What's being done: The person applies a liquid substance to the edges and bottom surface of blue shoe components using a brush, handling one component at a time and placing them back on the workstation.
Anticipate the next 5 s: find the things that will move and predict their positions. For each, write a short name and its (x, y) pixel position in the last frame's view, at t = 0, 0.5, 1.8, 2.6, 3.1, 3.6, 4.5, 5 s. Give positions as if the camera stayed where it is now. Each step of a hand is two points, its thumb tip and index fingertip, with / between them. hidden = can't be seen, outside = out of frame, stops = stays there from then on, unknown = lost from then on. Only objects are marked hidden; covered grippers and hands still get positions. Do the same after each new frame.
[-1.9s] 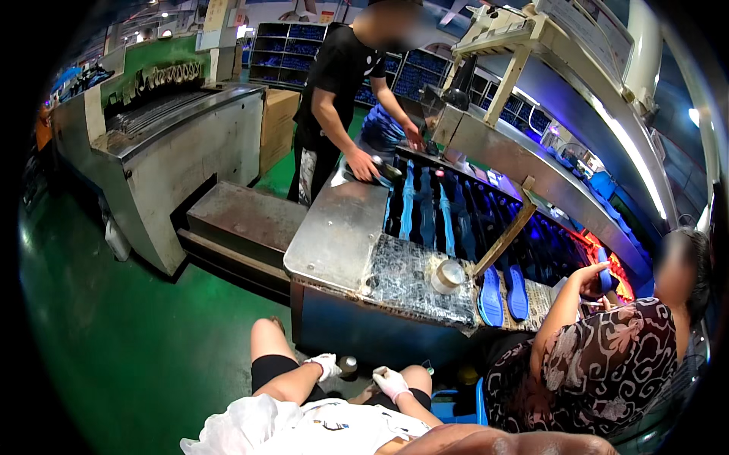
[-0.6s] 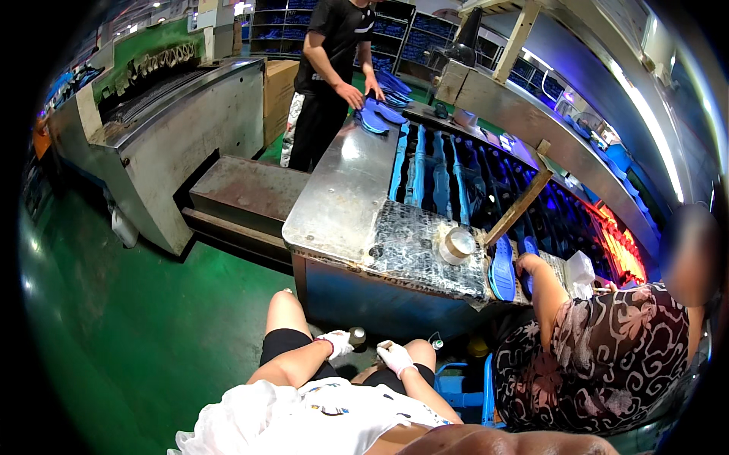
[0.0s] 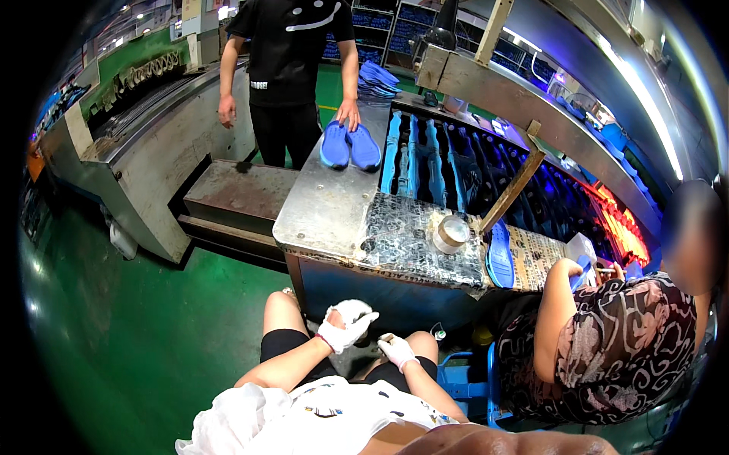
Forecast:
wooden-handled brush: hidden hidden (412, 331) (422, 332) (426, 322) (407, 342) (404, 336) (409, 335)
blue shoe sole: (363, 148) (363, 148) (348, 244) (349, 247) (364, 242) (498, 283) (526, 263) (526, 263)
blue shoe sole: (335, 144) (335, 144) (335, 144) (335, 144) (335, 144) (335, 144) (321, 202) (292, 200)
left hand: (373, 319)/(369, 315) (370, 234)/(363, 227) (376, 291)/(350, 270) (369, 293)/(347, 268) (380, 287)/(365, 264) (490, 305)/(488, 302) (309, 207)/(281, 205) (289, 219)/(284, 223)
right hand: (378, 342)/(379, 342) (379, 340)/(379, 339) (409, 329)/(409, 323) (419, 327)/(419, 325) (430, 319)/(427, 316) (418, 339)/(409, 342) (413, 329)/(407, 332) (414, 330)/(411, 330)

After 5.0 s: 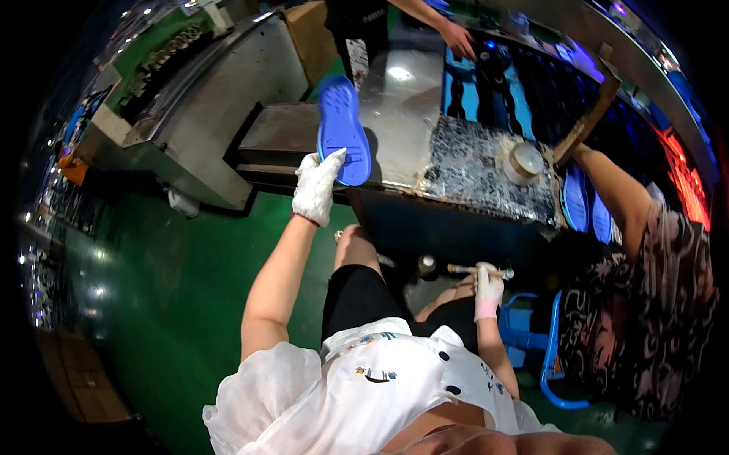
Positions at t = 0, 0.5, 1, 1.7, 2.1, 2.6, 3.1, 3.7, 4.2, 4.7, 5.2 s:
wooden-handled brush: (475, 271) (483, 263) (495, 270) (483, 269) (506, 275) (470, 283) (456, 276) (473, 272) (473, 271) (489, 278) (477, 276)
blue shoe sole: (343, 131) (390, 163) (384, 173) (387, 178) (469, 190) (574, 190) stops
blue shoe sole: hidden hidden hidden (431, 125) (431, 125) (431, 125) (431, 125) (408, 168) (382, 171) (370, 182) (369, 185)
left hand: (341, 151)/(336, 156) (433, 218)/(408, 199) (430, 225)/(411, 204) (435, 226)/(418, 207) (481, 239)/(472, 222) (565, 229)/(554, 235) (390, 177)/(393, 167) (416, 202)/(409, 187) (436, 222)/(401, 201) (434, 225)/(398, 201) (431, 224)/(406, 196)
right hand: (480, 266)/(477, 266) (482, 267)/(484, 258) (496, 268)/(498, 262) (485, 266)/(484, 262) (495, 267)/(495, 260) (470, 274)/(466, 274) (463, 270)/(461, 272) (479, 272)/(476, 270) (475, 274)/(477, 265) (489, 275)/(490, 269) (480, 271)/(477, 269)

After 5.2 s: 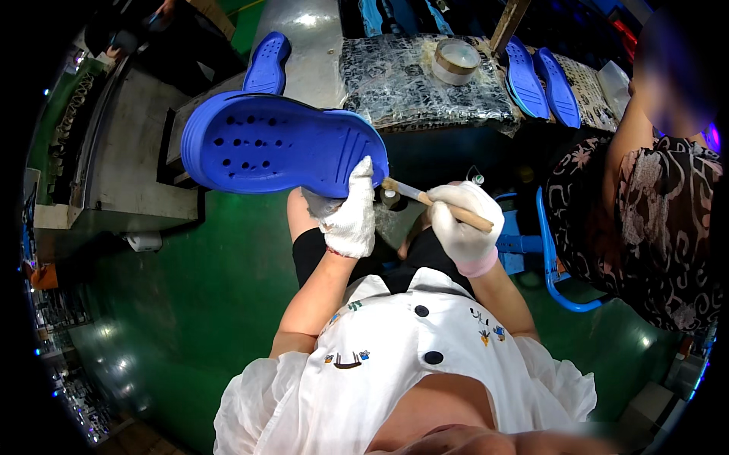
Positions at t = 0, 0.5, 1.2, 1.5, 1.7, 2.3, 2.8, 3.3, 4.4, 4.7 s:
wooden-handled brush: (437, 205) (435, 202) (434, 200) (434, 203) (433, 203) (447, 178) (424, 196) (446, 196) (438, 192) (469, 187)
blue shoe sole: (285, 144) (469, 121) (558, 79) (558, 79) (558, 79) (558, 79) hidden hidden hidden hidden
blue shoe sole: (267, 66) (267, 66) (267, 66) (268, 79) (244, 92) (245, 137) (265, 143) (264, 148) (290, 131) (390, 93)
left hand: (367, 161)/(327, 141) (491, 165)/(485, 151) (350, 41)/(336, 32) (248, 99)/(243, 116) (234, 111)/(239, 125) (332, 147)/(303, 139) (362, 162)/(334, 148) (356, 158)/(332, 145) (373, 157)/(351, 146) (437, 156)/(419, 150)
right hand: (440, 197)/(435, 197) (455, 196)/(452, 194) (443, 192)/(439, 199) (444, 194)/(440, 200) (442, 194)/(441, 202) (455, 184)/(453, 172) (427, 195)/(422, 188) (443, 200)/(447, 189) (441, 190)/(442, 186) (468, 186)/(464, 182)

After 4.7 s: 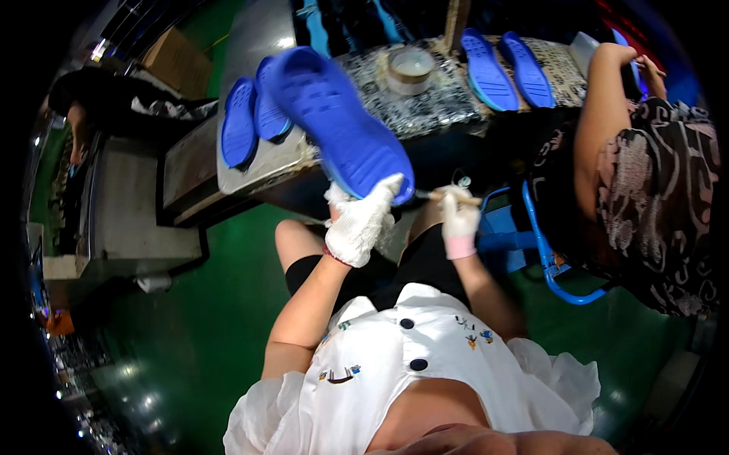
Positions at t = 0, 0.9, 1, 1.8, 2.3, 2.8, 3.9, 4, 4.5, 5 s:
wooden-handled brush: (447, 197) (415, 211) (414, 205) (431, 44) (469, 145) (413, 201) (433, 313) (433, 314) (432, 250) (428, 234)
blue shoe sole: (339, 125) (488, 60) (488, 60) (488, 60) (488, 60) (488, 60) (488, 60) (488, 60) hidden hidden
blue shoe sole: (269, 102) (269, 102) (278, 103) (304, 162) (253, 147) (257, 156) (289, 123) (297, 121) (488, 100) (528, 62)
left hand: (397, 179)/(381, 174) (285, 140)/(267, 131) (285, 155)/(279, 146) (277, 194)/(291, 189) (306, 168)/(277, 163) (325, 180)/(283, 182) (294, 134)/(285, 130) (298, 131)/(290, 130) (490, 119)/(476, 121) (452, 152)/(456, 140)
right hand: (445, 196)/(441, 192) (422, 204)/(420, 206) (425, 200)/(422, 200) (433, 46)/(434, 41) (483, 141)/(477, 132) (406, 199)/(411, 191) (447, 351)/(457, 328) (440, 358)/(458, 326) (427, 250)/(426, 229) (420, 238)/(421, 221)

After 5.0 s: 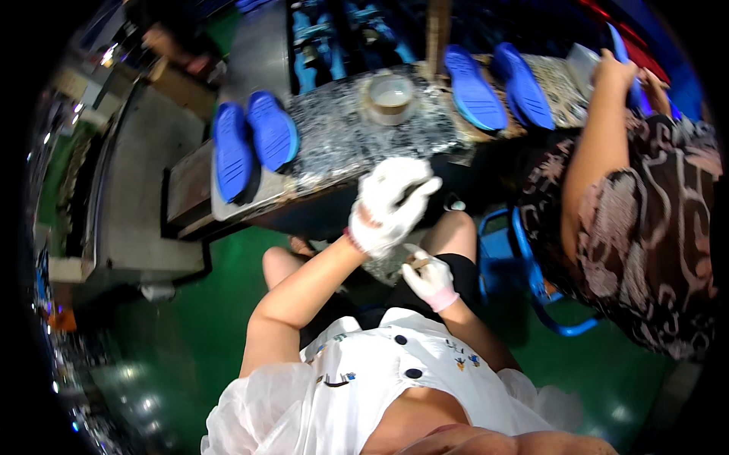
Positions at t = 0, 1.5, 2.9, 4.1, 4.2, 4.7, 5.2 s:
wooden-handled brush: (415, 262) (398, 246) (388, 254) (400, 246) (397, 247) (401, 247) (374, 258)
blue shoe sole: (231, 152) (228, 217) (242, 211) (475, 86) stops
blue shoe sole: (272, 131) (272, 131) (272, 131) (272, 131) (272, 130) (284, 179) (245, 204)
left hand: (429, 185)/(430, 174) (285, 229)/(269, 219) (309, 228)/(274, 212) (303, 174)/(288, 157) (294, 180)/(287, 167) (273, 201)/(277, 196) (302, 224)/(271, 214)
right hand: (406, 266)/(408, 249) (406, 252)/(400, 240) (394, 249)/(384, 251) (404, 238)/(404, 240) (401, 238)/(401, 240) (403, 239)/(406, 241) (379, 261)/(372, 253)

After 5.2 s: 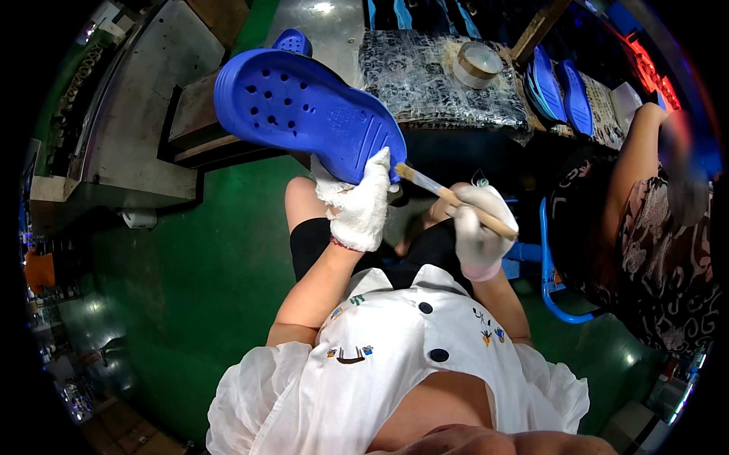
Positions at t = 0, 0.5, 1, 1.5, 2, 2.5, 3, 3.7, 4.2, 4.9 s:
wooden-handled brush: (456, 200) (464, 210) (464, 210) (456, 203) (448, 204) (445, 205) (440, 205) (455, 179) (455, 189) (442, 197)
blue shoe sole: (310, 114) (301, 125) (303, 126) (303, 122) (503, 138) (579, 93) stops
blue shoe sole: (292, 44) (292, 44) (292, 44) (292, 44) (292, 44) (292, 44) (282, 75) (238, 131) (287, 139) (292, 137)
left hand: (383, 148)/(341, 131) (383, 159)/(340, 145) (387, 159)/(343, 146) (386, 155)/(345, 139) (512, 177)/(507, 165) (584, 132)/(574, 138) (273, 80)/(243, 92) (299, 132)/(266, 133) (359, 157)/(323, 141) (359, 156)/(317, 140)
right hand: (457, 205)/(459, 194) (462, 207)/(465, 199) (464, 209)/(465, 203) (457, 198)/(459, 195) (451, 206)/(452, 203) (447, 202)/(445, 209) (443, 198)/(440, 201) (462, 178)/(459, 171) (460, 190)/(457, 181) (451, 202)/(448, 194)

